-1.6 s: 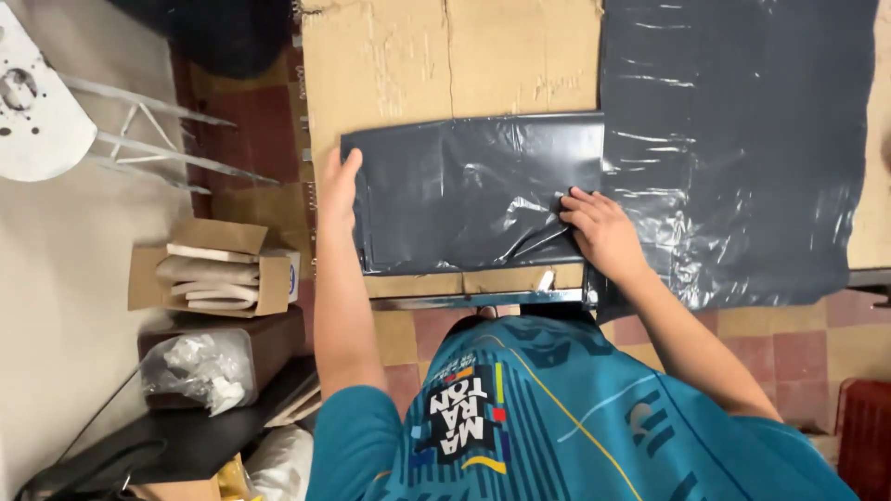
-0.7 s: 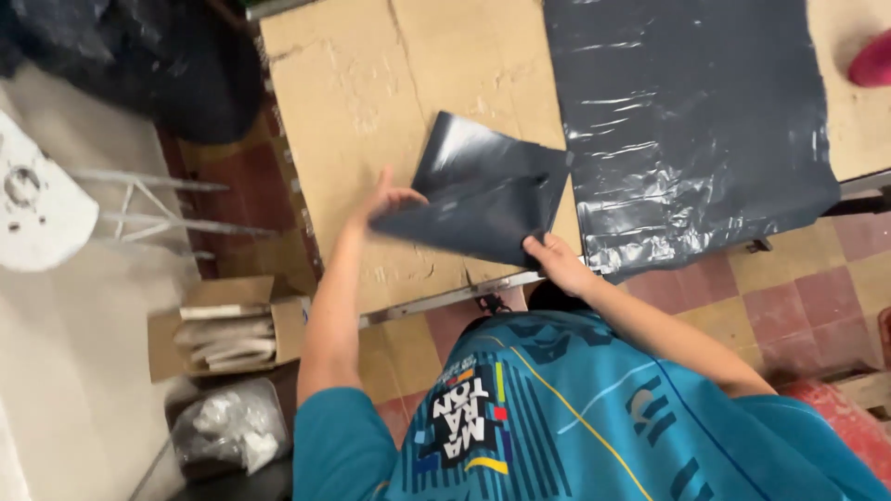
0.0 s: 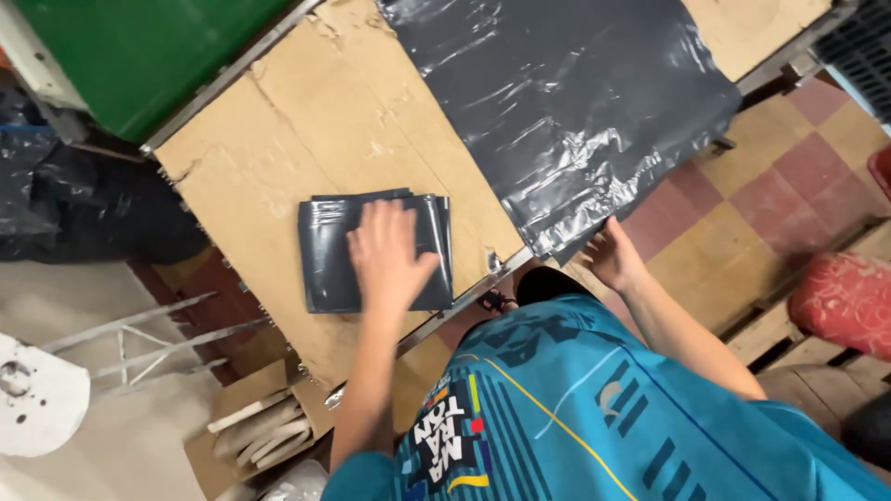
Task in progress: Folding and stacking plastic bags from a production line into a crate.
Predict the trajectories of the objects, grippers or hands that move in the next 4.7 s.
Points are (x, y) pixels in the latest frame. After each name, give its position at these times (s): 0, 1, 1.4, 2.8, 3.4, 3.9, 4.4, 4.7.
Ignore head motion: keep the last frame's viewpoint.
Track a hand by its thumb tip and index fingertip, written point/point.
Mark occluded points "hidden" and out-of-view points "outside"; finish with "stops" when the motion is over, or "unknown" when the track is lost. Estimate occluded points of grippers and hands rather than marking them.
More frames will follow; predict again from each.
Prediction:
black plastic bag bundle: (564, 104) (622, 126) (604, 58) (586, 3) outside (576, 1) (568, 5) (592, 13)
left hand: (435, 256)/(406, 212) (662, 268)/(689, 275) (454, 109)/(434, 84) (382, 3)/outside (449, 134)/(459, 106) (465, 146)/(472, 128) (516, 162)/(505, 158) (589, 170)/(568, 178)
right hand: (608, 216)/(586, 222) (749, 173)/(784, 153) (751, 40)/(759, 12) outside outside outside (642, 71)/(628, 52) (586, 149)/(567, 126)

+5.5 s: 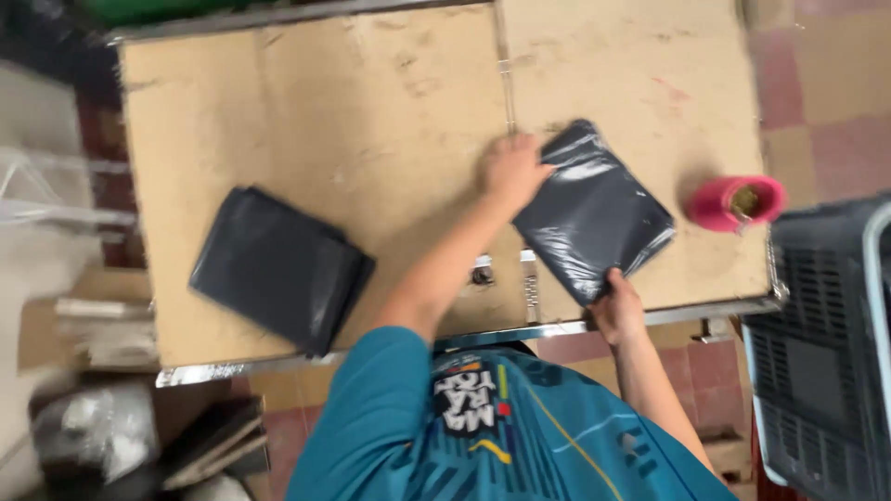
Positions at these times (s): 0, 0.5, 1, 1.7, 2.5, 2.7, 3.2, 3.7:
black plastic bag bundle: (594, 212) (475, 271) (282, 262) (289, 268) (632, 429) (819, 376) outside outside
left hand: (550, 169)/(535, 149) (381, 283)/(371, 279) (218, 233)/(201, 239) (265, 229)/(235, 203) (625, 449)/(655, 456) outside outside outside
right hand: (613, 265)/(605, 260) (500, 270)/(513, 238) (336, 278)/(347, 251) (272, 372)/(274, 315) (645, 428)/(663, 405) (847, 416)/(865, 407) outside outside

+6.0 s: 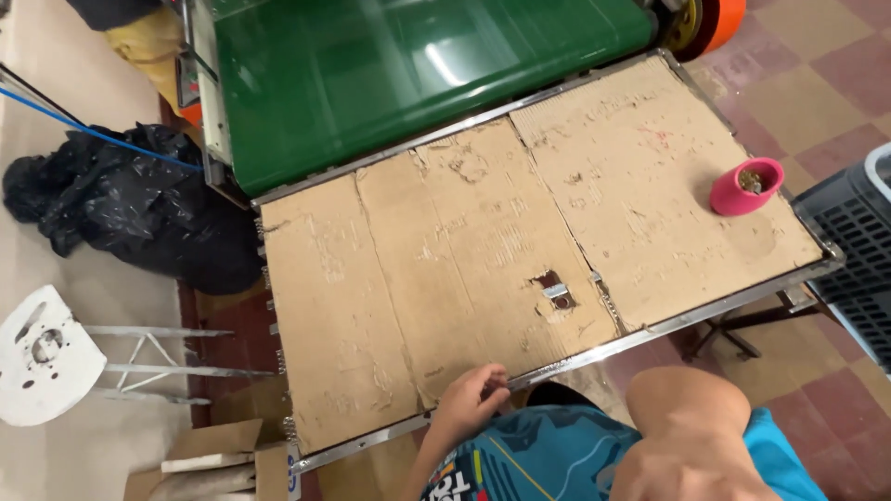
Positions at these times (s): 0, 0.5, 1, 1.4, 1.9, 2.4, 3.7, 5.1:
black plastic bag bundle: hidden hidden hidden hidden hidden hidden (361, 248) (393, 261)
black plastic bag bundle: hidden hidden hidden hidden hidden hidden (580, 183) (612, 221)
left hand: (505, 391)/(506, 373) (515, 364)/(515, 350) (510, 340)/(506, 327) (463, 291)/(465, 288) (413, 223)/(413, 224) (373, 180)/(381, 186) (429, 407)/(418, 396) (368, 356)/(349, 353)

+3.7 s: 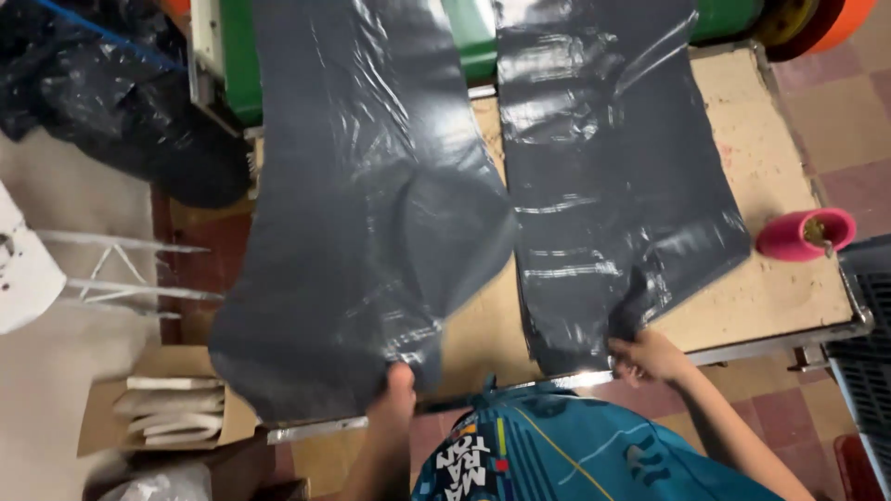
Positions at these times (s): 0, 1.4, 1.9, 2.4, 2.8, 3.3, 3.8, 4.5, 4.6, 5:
black plastic bag bundle: (362, 209) (401, 242) (404, 244) (407, 294) (409, 309) (413, 328) (425, 307) (375, 330) stops
black plastic bag bundle: (613, 174) (636, 224) (636, 224) (636, 224) (636, 224) (636, 224) (636, 224) (592, 263) (591, 264) (599, 251)
left hand: (411, 388)/(400, 374) (356, 338)/(337, 331) (426, 256)/(424, 242) (265, 266)/(293, 253) (367, 363)/(341, 341) (421, 407)/(411, 408) (365, 318)/(357, 319) (509, 366)/(543, 345) (512, 366)/(542, 345) (527, 362)/(548, 332)
right hand: (611, 342)/(628, 373) (514, 270)/(524, 251) (433, 159)/(434, 123) (482, 293)/(481, 296) (491, 342)/(480, 319) (435, 410)/(420, 398) (493, 326)/(482, 331) (730, 312)/(740, 285) (733, 319)/(743, 283) (762, 263)/(773, 253)

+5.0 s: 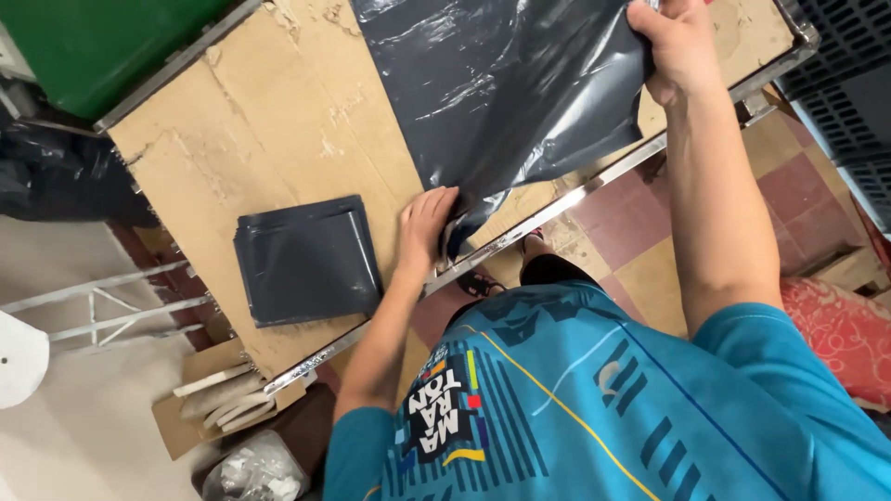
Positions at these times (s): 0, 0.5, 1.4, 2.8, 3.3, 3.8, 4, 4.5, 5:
black plastic bag bundle: (508, 90) (521, 181) (470, 97) (471, 78) (495, 143) (496, 132) (511, 136) (575, 122) (598, 119)
left hand: (449, 232)/(454, 194) (422, 346)/(402, 327) (361, 38)/(344, 43) (460, 34)/(469, 35) (332, 94)/(374, 95) (448, 244)/(440, 216) (488, 236)/(477, 236) (495, 62)/(503, 99) (521, 98)/(507, 88)
right hand: (628, 12)/outside (752, 142)/(741, 123) outside outside (598, 107)/(588, 104) (561, 199)/(544, 135) (502, 228)/(476, 179) (598, 172)/(589, 179) (597, 162)/(601, 164)

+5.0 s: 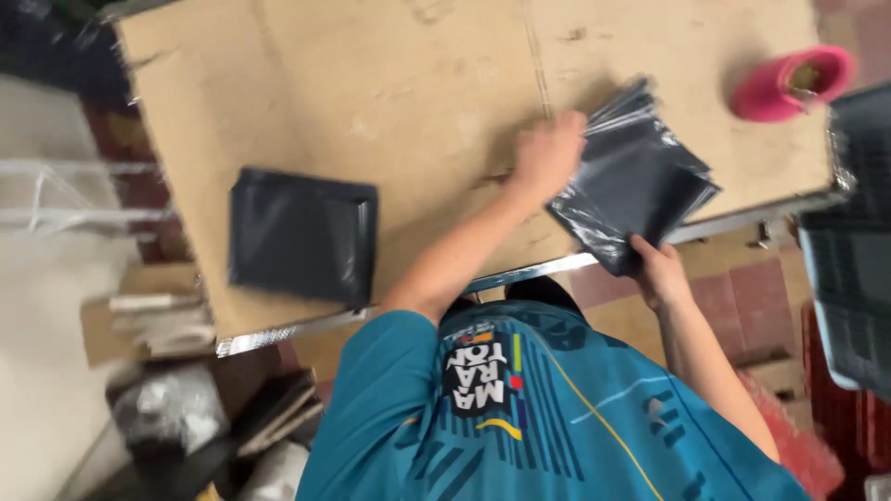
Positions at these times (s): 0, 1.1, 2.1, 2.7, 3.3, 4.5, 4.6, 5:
black plastic bag bundle: (633, 178) (310, 222) (784, 309) outside outside hidden hidden hidden
pink mate cup with metal straw: (791, 84) (791, 84) (791, 84) (791, 84) (791, 84) (784, 396) (737, 452) (642, 483)
left hand: (582, 146)/(573, 130) (247, 209)/(225, 210) (791, 350)/(804, 344) (856, 324)/(876, 302) (808, 296)/(816, 266) (495, 267)/(494, 248) (478, 267)/(475, 246) (442, 264)/(440, 248)
right hand: (629, 230)/(629, 230) (356, 242)/(370, 202) (848, 350)/(849, 351) outside outside (759, 483)/(866, 328) outside/(817, 397) outside/(691, 419)

